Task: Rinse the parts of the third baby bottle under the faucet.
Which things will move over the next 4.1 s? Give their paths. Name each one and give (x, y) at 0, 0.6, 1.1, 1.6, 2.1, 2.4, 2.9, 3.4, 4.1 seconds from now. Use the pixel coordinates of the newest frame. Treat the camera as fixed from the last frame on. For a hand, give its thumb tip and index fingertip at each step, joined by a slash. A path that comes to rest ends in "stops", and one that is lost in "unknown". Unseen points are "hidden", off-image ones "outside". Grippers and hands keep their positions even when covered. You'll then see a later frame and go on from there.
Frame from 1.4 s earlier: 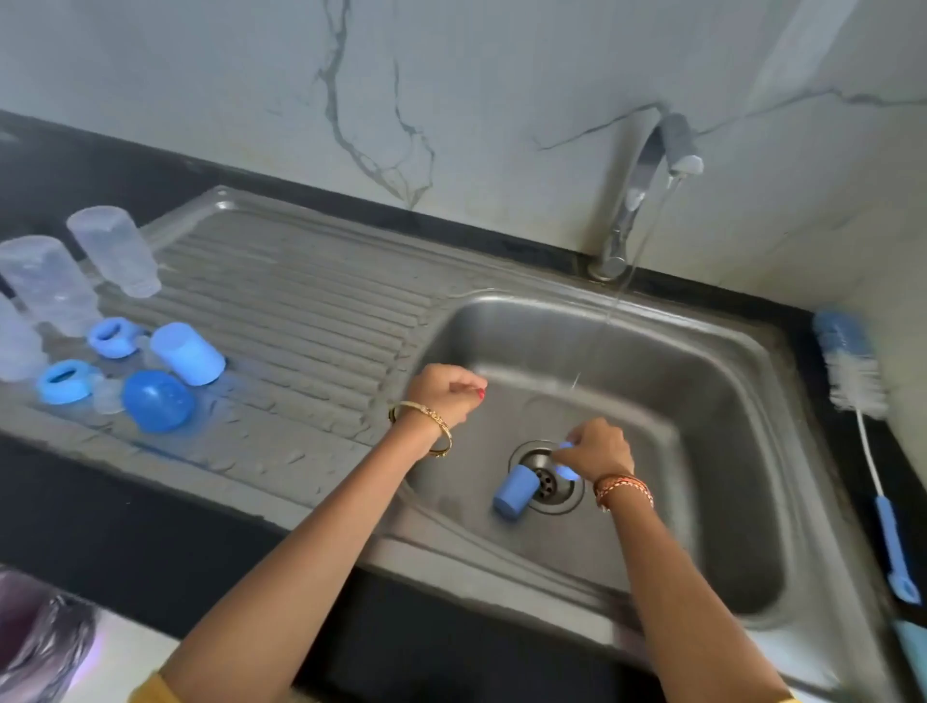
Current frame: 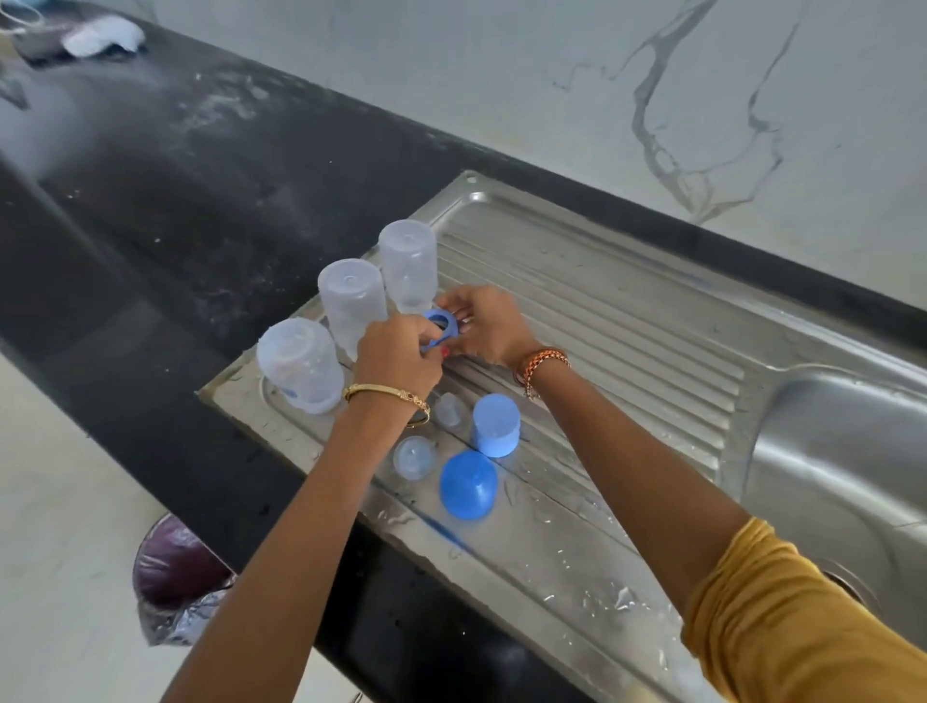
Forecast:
clear bottle nipple: hidden hidden hidden hidden (871, 532) outside outside outside outside
left hand: (435, 342)/(432, 326) (597, 373)/(602, 360) (828, 589)/(840, 574) (732, 532)/(738, 519) (775, 545)/(772, 525) (787, 560)/(782, 541) (827, 559)/(843, 551) outside outside
right hand: (431, 352)/(438, 311) (652, 344)/(673, 335) (857, 636)/(841, 597) (739, 656)/(712, 598) (878, 538)/(893, 524) outside outside outside outside

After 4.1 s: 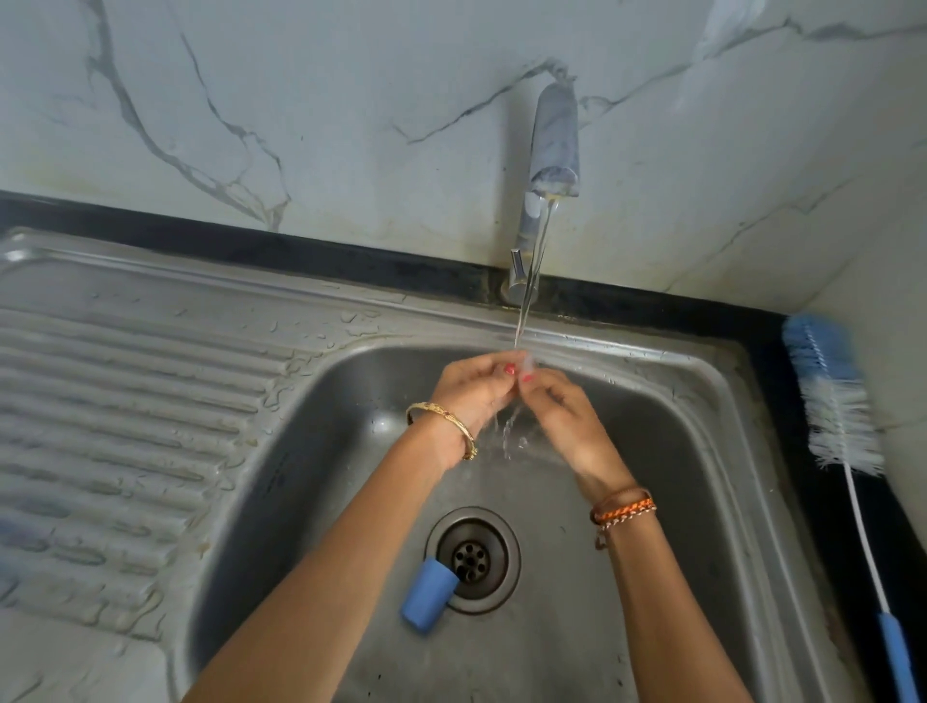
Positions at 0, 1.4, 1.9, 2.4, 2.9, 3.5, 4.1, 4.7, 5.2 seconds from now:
clear bottle nipple: (524, 365) (515, 375) (496, 381) (501, 375) (515, 365) (513, 399) hidden hidden outside
left hand: (513, 373)/(529, 354) (496, 375)/(493, 373) (502, 378)/(507, 378) (494, 344)/(487, 383) (514, 359)/(513, 360) (503, 401)/(512, 394) (405, 535)/(409, 516) (79, 494)/(112, 467) outside
right hand: (516, 375)/(492, 391) (509, 372)/(500, 374) (496, 375)/(484, 371) (497, 352)/(487, 377) (527, 356)/(513, 342) (497, 376)/(497, 372) (514, 563)/(506, 528) (305, 498)/(329, 448) outside

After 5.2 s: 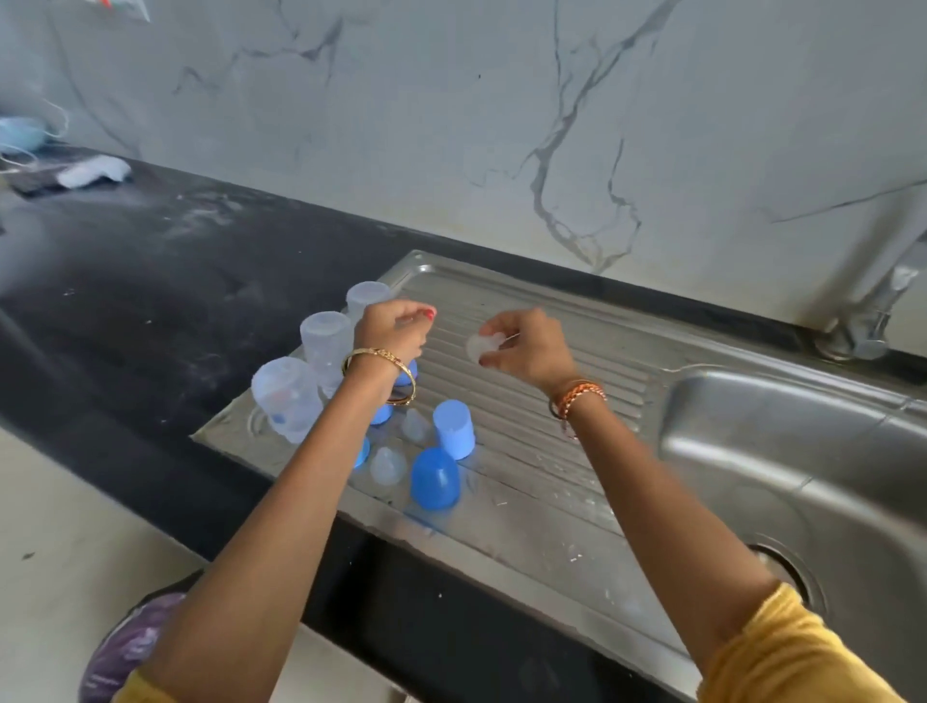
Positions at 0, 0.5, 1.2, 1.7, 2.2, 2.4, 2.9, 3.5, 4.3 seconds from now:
clear bottle nipple: (482, 348) (437, 377) (439, 384) (439, 384) (439, 384) hidden hidden hidden hidden
light blue bottle cap: (755, 594) (755, 594) (755, 594) (747, 596) (849, 447) (849, 419) (867, 437) (874, 411) (907, 395)
left hand: (427, 312)/(436, 310) (431, 325)/(441, 320) (638, 379)/(644, 375) (755, 511)/(752, 506) (786, 446)/(784, 440) (807, 415)/(803, 410) (834, 415)/(856, 447) (857, 393)/(866, 418) (874, 382)/(906, 397)
right hand: (481, 357)/(481, 333) (444, 387)/(434, 365) (647, 420)/(651, 388) (729, 565)/(768, 563) (834, 450)/(854, 446) (835, 430)/(846, 436) (881, 429)/(871, 458) (877, 404)/(866, 433) (917, 355)/(896, 382)

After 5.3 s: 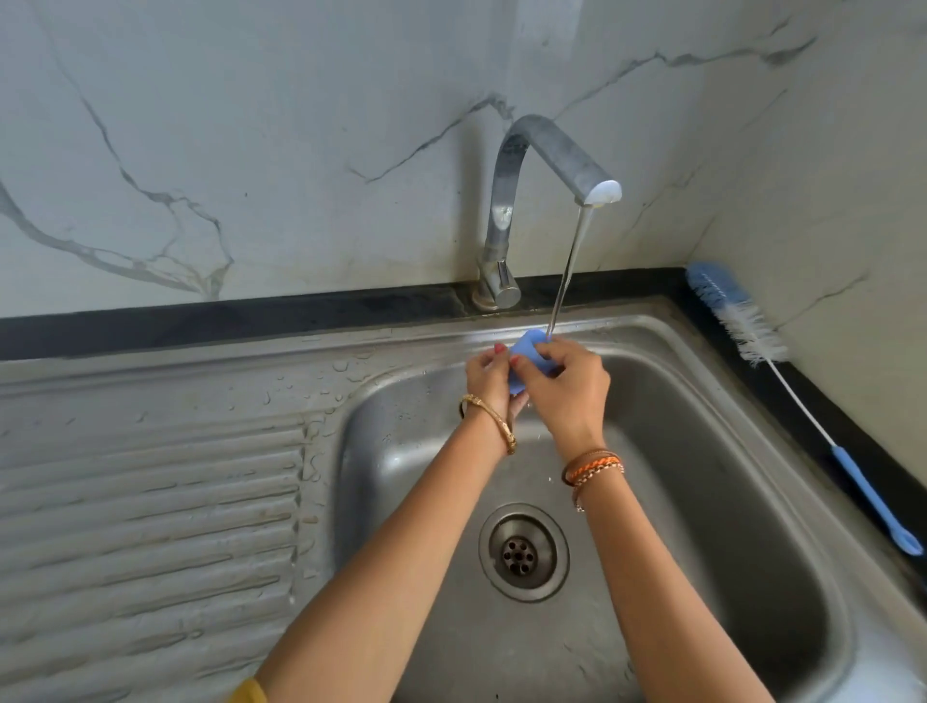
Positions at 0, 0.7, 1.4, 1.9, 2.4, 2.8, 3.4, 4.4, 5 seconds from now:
light blue bottle cap: (529, 358) (540, 376) (556, 376) (525, 349) (548, 344) (534, 347) (560, 351) (550, 366) (569, 372)
left hand: (505, 349)/(513, 353) (483, 362)/(515, 379) (532, 354)/(548, 357) (494, 343)/(519, 353) (521, 324)/(537, 339) (513, 333)/(522, 327) (548, 334)/(551, 320) (525, 413)/(533, 393) (495, 432)/(502, 419)
right hand: (518, 354)/(527, 341) (524, 360)/(562, 321) (564, 347)/(547, 362) (514, 361)/(538, 315) (547, 346)/(560, 307) (542, 332)/(535, 333) (566, 350)/(540, 342) (536, 376)/(549, 334) (540, 378)/(556, 331)

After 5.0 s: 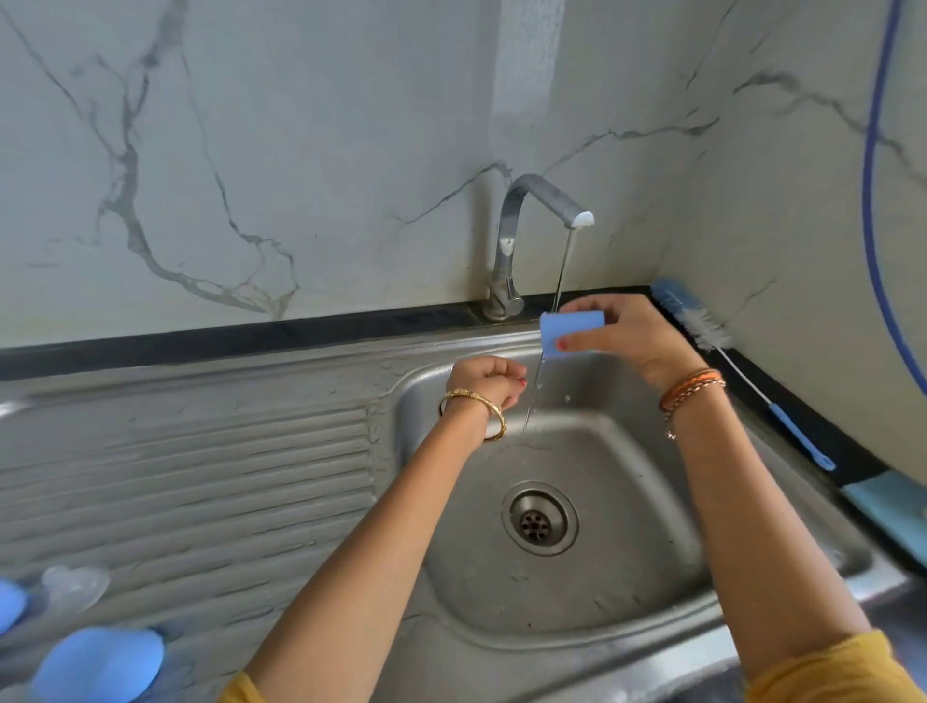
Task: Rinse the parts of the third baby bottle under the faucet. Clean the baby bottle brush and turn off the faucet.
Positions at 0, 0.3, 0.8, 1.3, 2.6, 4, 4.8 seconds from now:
light blue bottle cap: (571, 332) (539, 393) (491, 483) (226, 471) (140, 573) stops
blue and white bottle brush: (729, 359) (729, 359) (729, 359) (729, 359) (729, 359) (729, 359) (709, 345)
left hand: (518, 391)/(525, 376) (474, 481)/(480, 459) (398, 461)/(406, 441) (116, 441)/(142, 410) (390, 444)/(394, 425) (550, 389)/(543, 373) (644, 395)/(637, 383)
right hand: (551, 343)/(558, 314) (546, 480)/(542, 459) (487, 501)/(494, 454) (217, 502)/(205, 434) (443, 446)/(431, 440) (556, 319)/(565, 322) (722, 374)/(714, 369)

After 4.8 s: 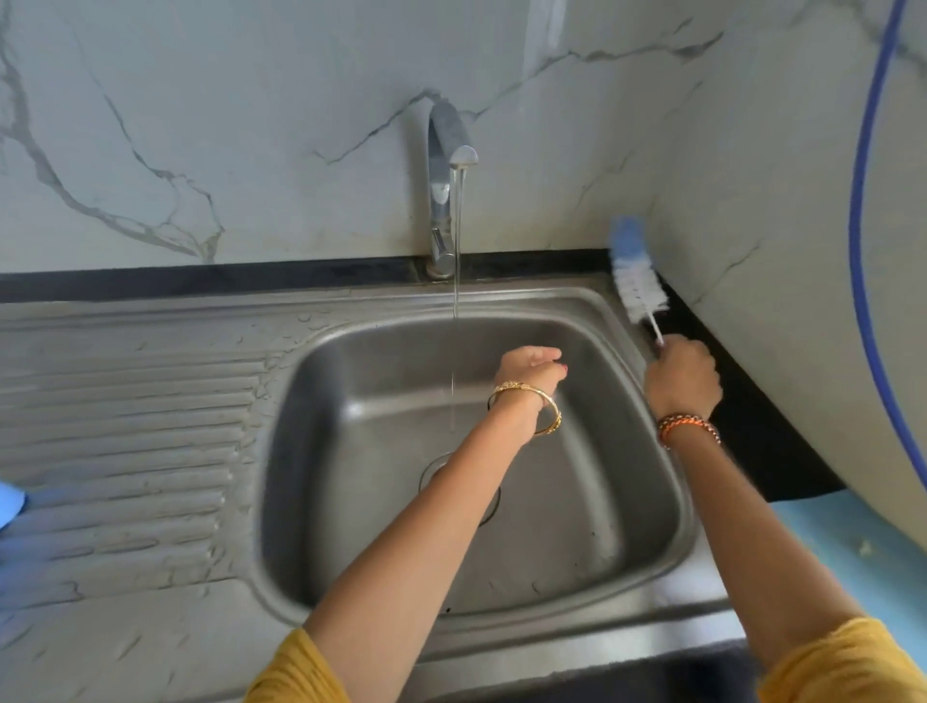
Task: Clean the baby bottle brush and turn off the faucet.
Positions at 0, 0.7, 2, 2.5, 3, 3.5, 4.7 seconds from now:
blue and white bottle brush: (653, 322) (493, 317) (603, 328) (584, 350) (616, 336) (454, 291) (562, 284)
left hand: (560, 374)/(559, 359) (464, 319)/(459, 313) (491, 308)/(488, 315) (430, 321)/(442, 327) (455, 291)/(471, 300) (275, 274)/(302, 283) (423, 283)/(424, 289)
right hand: (670, 357)/(667, 350) (517, 318)/(508, 322) (647, 318)/(657, 358) (628, 338)/(639, 370) (667, 337)/(672, 371) (511, 281)/(520, 309) (611, 268)/(626, 308)

